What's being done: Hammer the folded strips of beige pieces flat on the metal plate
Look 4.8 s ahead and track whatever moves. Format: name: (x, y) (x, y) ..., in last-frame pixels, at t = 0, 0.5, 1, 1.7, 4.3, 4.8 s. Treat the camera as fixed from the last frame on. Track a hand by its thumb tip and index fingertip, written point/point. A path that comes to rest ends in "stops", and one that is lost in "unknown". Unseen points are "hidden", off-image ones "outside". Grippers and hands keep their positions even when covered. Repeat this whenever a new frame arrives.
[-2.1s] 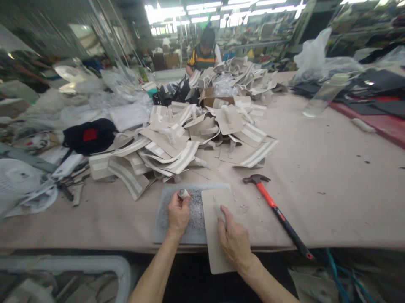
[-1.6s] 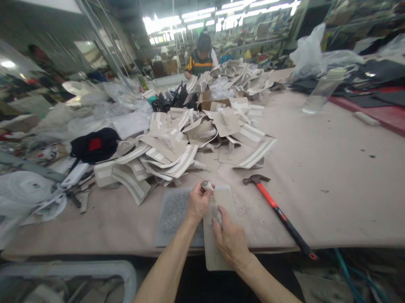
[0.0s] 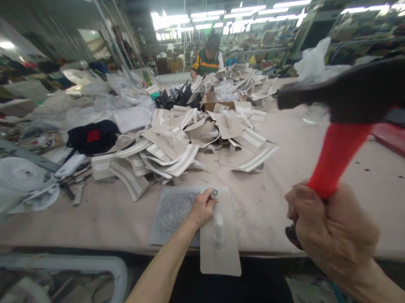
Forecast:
claw hammer with red and black handle: (335, 160) (254, 205) (259, 206) stops
metal punch tool: (215, 195) (214, 198) (197, 184) (207, 190) (177, 186) (176, 200)
beige panel with handle strip: (219, 231) (219, 231) (215, 233) (215, 233) outside hidden
left hand: (215, 201)/(218, 197) (216, 202)/(218, 199) (204, 185)/(201, 183) (212, 194)/(210, 190) (183, 188)/(183, 186) (182, 199)/(184, 196)
right hand: (282, 198)/(284, 204) (262, 218)/(265, 221) (221, 223)/(217, 224) (210, 218)/(212, 210) unknown

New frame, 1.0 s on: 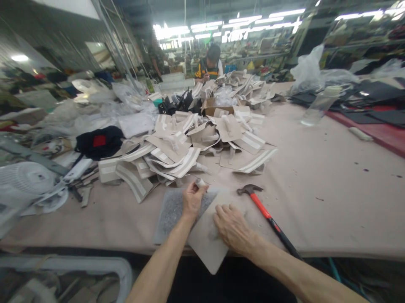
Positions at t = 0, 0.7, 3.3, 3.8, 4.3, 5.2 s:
metal punch tool: (199, 183) (208, 189) (180, 186) (179, 199) (184, 200) (178, 198)
beige panel with handle strip: (216, 230) (217, 231) outside hidden hidden hidden
beige panel with handle strip: (257, 162) (257, 162) (257, 162) (257, 162) (262, 159) (212, 227)
left hand: (206, 184)/(202, 183) (213, 193)/(212, 190) (185, 187)/(185, 186) (184, 198)/(186, 195) (189, 200)/(188, 198) (183, 198)/(183, 196)
right hand: (222, 220)/(218, 222) (211, 216)/(214, 209) unknown

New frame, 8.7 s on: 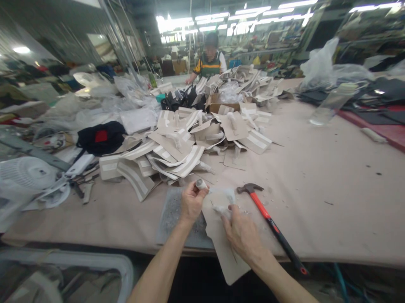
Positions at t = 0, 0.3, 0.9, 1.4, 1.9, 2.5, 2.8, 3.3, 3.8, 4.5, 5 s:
claw hammer with red and black handle: (260, 205) (260, 205) (260, 206) (260, 207) (247, 195) (254, 199) (259, 200) stops
metal punch tool: (201, 184) (212, 187) (212, 193) (215, 198) (217, 199) (217, 198) (218, 199) (190, 201) (190, 201) (189, 200) (197, 196)
beige panel with handle strip: (226, 234) (225, 235) (226, 237) (226, 237) (226, 237) (226, 237) (226, 237) (227, 180) hidden hidden hidden
beige panel with handle strip: (137, 178) (137, 178) (137, 178) (137, 178) (137, 178) (137, 178) (137, 178) (137, 178) (135, 178) (124, 153) (225, 237)
left hand: (209, 188)/(206, 186) (218, 192)/(216, 189) (218, 197)/(217, 196) (218, 202)/(219, 200) (217, 204)/(219, 203) (218, 205)/(221, 203) (220, 206)/(221, 204) (196, 203)/(196, 201) (196, 200)/(197, 200) (194, 204)/(194, 201) (204, 198)/(202, 193)
right hand: (226, 215)/(229, 211) (218, 222)/(224, 210) (262, 214)/(269, 214) (255, 212)/(258, 215) (256, 202)/(262, 210) (259, 211)/(263, 217) (240, 212)/(245, 200) (241, 180)/(236, 181) (147, 190)/(148, 187) (168, 182)/(167, 187) (233, 212)/(223, 205)

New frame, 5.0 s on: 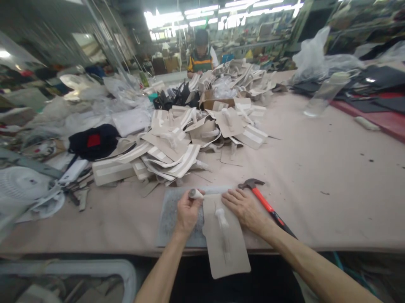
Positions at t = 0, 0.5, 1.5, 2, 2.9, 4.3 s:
claw hammer with red and black handle: (263, 200) (262, 196) (259, 186) (248, 199) (266, 202) (257, 179)
metal punch tool: (195, 194) (211, 193) (217, 197) (217, 197) (183, 160) (215, 191)
beige panel with handle strip: (225, 234) (226, 234) (226, 234) (226, 234) (236, 234) (226, 232)
left hand: (202, 196)/(200, 192) (217, 196)/(216, 194) (218, 202)/(221, 199) (219, 203)/(222, 199) (197, 168)/(191, 163) (218, 198)/(219, 197)
right hand: (232, 209)/(222, 202) (254, 199)/(249, 191) (267, 197)/(273, 205) (254, 210)/(259, 216) (235, 215)/(231, 212) (255, 196)/(261, 205)

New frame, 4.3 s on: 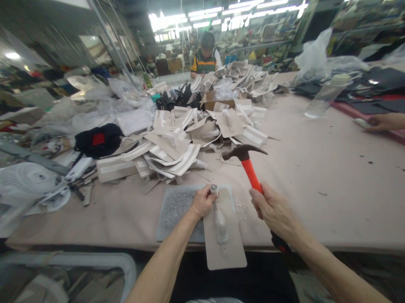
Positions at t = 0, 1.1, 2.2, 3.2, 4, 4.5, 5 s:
claw hammer with red and black handle: (252, 178) (255, 193) (258, 194) (258, 194) (257, 195) (235, 191) (240, 193)
metal punch tool: (214, 189) (215, 193) (190, 194) (198, 185) (208, 186) (211, 188) (213, 191)
beige panel with handle strip: hidden hidden (195, 164) (217, 223) (220, 226) stops
left hand: (216, 196)/(217, 195) (216, 200)/(218, 196) (195, 196)/(194, 195) (203, 189)/(201, 186) (212, 191)/(213, 188) (214, 193)/(215, 192) (214, 195)/(216, 191)
right hand: (251, 193)/(256, 202) (247, 204)/(249, 198) (204, 170)/(205, 161) (213, 217)/(214, 210) (257, 209)/(260, 210) (247, 198)/(254, 204) (249, 204)/(254, 209)

